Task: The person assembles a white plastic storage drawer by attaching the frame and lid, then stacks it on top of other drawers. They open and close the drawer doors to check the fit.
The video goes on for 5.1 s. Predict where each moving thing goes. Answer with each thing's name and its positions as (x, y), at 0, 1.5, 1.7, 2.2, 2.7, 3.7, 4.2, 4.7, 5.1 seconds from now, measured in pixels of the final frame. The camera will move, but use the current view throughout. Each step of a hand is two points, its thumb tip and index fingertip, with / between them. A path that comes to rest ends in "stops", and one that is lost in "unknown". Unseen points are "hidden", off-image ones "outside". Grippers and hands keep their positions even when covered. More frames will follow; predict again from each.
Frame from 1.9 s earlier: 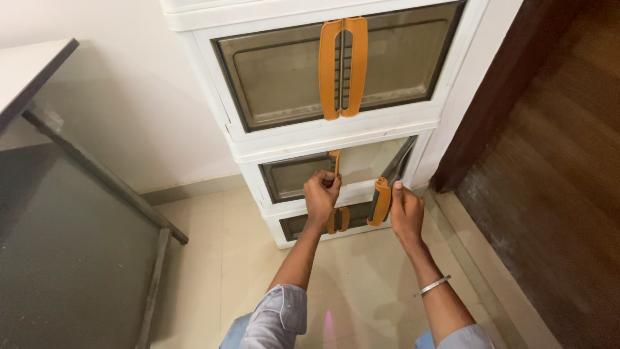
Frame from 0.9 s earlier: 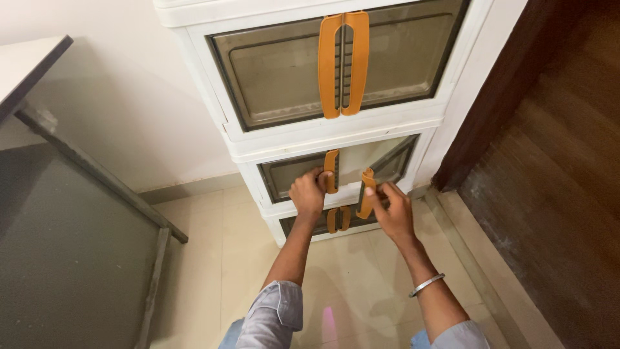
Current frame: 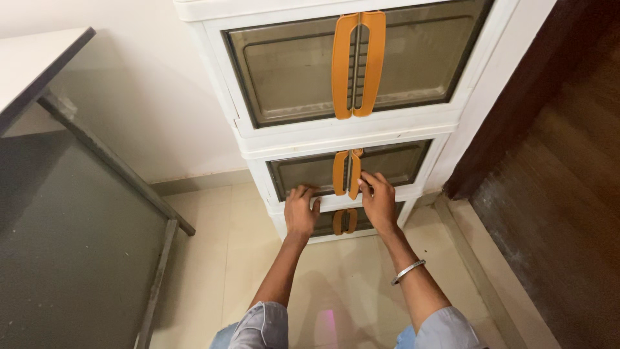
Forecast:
left hand: (317, 201)/(317, 189) (316, 195)/(316, 193) (315, 194)/(315, 192) (312, 199)/(310, 187) (319, 219)/(317, 203) (340, 233)/(327, 212) (342, 235)/(328, 212) (346, 242)/(331, 217) (338, 235)/(331, 230)
right hand: (359, 181)/(361, 171) (364, 172)/(365, 167) (364, 171)/(367, 167) (355, 192)/(357, 193) (345, 230)/(353, 211) (342, 224)/(347, 218) (348, 226)/(356, 228) (349, 233)/(358, 233) (349, 234)/(358, 233)

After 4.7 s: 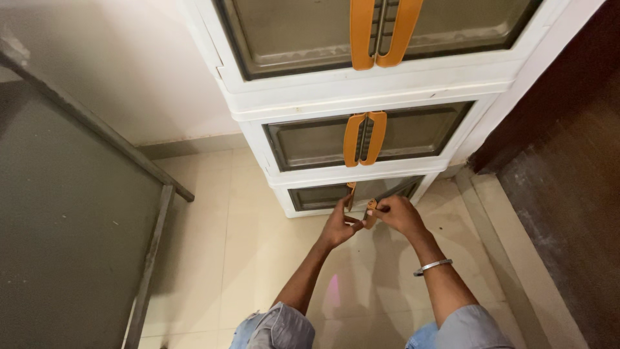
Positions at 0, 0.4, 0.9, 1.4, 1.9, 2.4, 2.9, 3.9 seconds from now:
left hand: (366, 223)/(349, 195) (356, 215)/(348, 209) (354, 217)/(345, 218) (353, 217)/(346, 220) (353, 219)/(346, 221) (351, 219)/(345, 218) stops
right hand: (369, 214)/(379, 213) (369, 214)/(378, 213) (368, 215)/(377, 216) (358, 200)/(359, 194) (358, 196)/(360, 189) (358, 195)/(363, 189) (357, 194)/(362, 197) (358, 194)/(362, 197)

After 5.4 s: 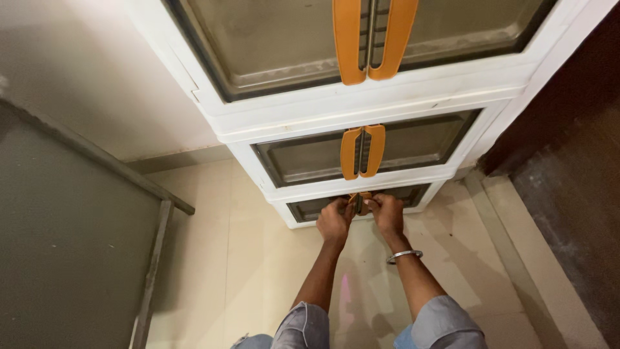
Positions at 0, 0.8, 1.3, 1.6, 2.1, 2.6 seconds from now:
left hand: (352, 205)/(347, 204) (347, 201)/(341, 201) (349, 201)/(343, 201) (349, 202)/(337, 206) (345, 203)/(347, 207) (332, 202)/(341, 194)
right hand: (365, 200)/(369, 200) (360, 199)/(364, 199) (365, 195)/(360, 199) (360, 199)/(357, 197) (367, 195)/(362, 196) (403, 212)/(387, 196)

